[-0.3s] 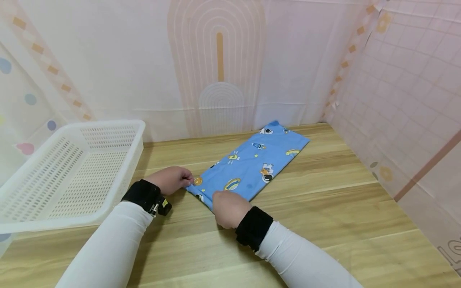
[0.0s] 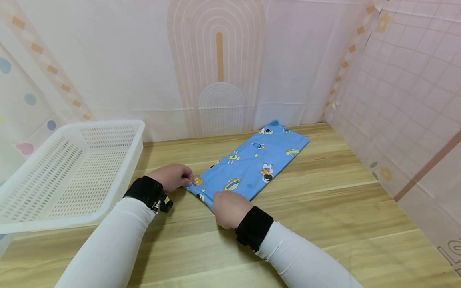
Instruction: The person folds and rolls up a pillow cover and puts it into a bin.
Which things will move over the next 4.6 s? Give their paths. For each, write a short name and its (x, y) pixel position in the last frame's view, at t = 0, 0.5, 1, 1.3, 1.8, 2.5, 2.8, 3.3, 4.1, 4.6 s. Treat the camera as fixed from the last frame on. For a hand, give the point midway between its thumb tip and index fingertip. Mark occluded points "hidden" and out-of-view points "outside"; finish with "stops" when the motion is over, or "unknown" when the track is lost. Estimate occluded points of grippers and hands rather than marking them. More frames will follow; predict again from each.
right hand: (211, 214) (210, 210) (212, 214) (212, 213) (215, 215) (217, 215) (216, 213) (216, 213) (219, 211) (223, 210)

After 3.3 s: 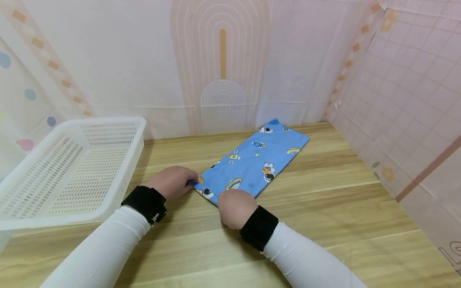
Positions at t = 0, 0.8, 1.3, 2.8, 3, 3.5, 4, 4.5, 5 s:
left hand: (185, 185) (189, 181) (190, 178) (191, 184) (192, 183) (194, 179) stops
right hand: (217, 212) (220, 210) (224, 208) (222, 204) (222, 204) (224, 201) (230, 201) (232, 201) (228, 199)

